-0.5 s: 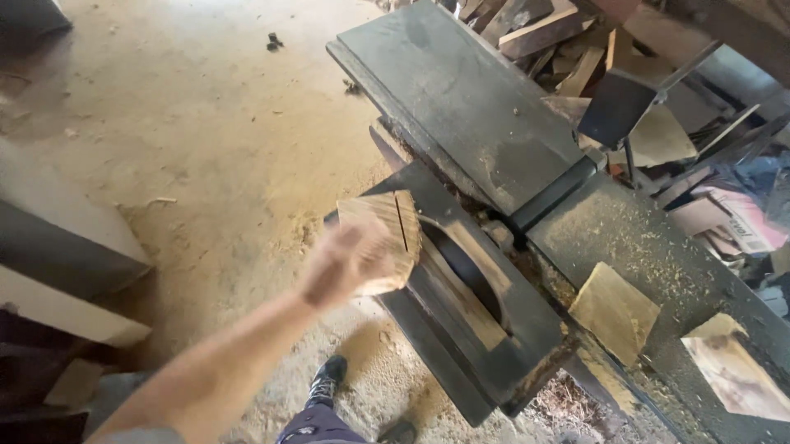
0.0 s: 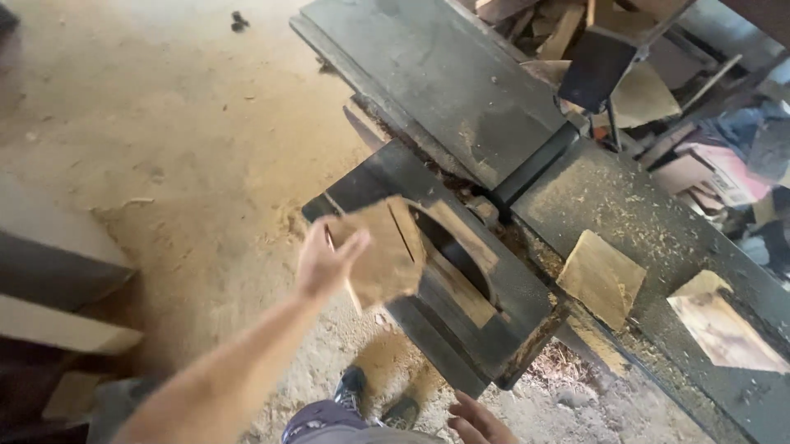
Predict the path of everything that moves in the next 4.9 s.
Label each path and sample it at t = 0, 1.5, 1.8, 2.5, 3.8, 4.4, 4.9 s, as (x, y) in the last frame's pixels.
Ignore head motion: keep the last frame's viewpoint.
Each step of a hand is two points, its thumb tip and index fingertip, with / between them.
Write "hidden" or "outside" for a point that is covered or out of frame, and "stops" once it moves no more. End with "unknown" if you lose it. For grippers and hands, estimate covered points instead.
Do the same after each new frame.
thick wooden block with a saw slit: (378, 252) (517, 418) (509, 423) (581, 377) (536, 375) (532, 369) (530, 348)
left hand: (368, 233)/(347, 221) outside outside/(478, 441) (609, 417)/(527, 383) (527, 392)/(489, 366) (534, 385)/(478, 362) (548, 382)/(478, 356)
right hand: (458, 416)/(458, 395) (582, 438)/(548, 388) (551, 442)/(538, 380) (639, 403)/(590, 339) outside (419, 406)/(413, 385) (589, 371)/(556, 318)

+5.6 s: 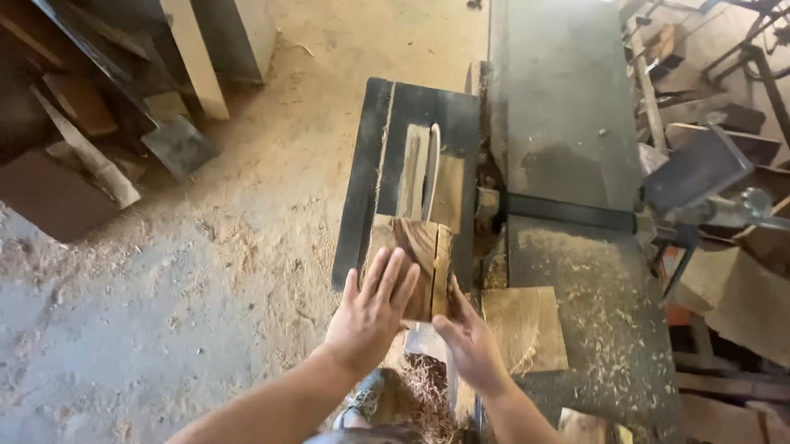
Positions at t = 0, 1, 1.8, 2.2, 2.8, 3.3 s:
thick wooden block with a saw slit: (409, 268) (409, 280) (408, 266) (410, 259) (411, 245) (412, 232)
left hand: (383, 315)/(414, 267) (397, 324)/(413, 278) (399, 319)/(415, 269) (396, 310)/(415, 262) (397, 297)/(418, 248) (395, 266)/(420, 230)
right hand: (436, 319)/(449, 281) (431, 323)/(444, 294) (439, 306)/(452, 280) (438, 299)/(452, 273) (436, 288)/(451, 257) (438, 271)/(458, 243)

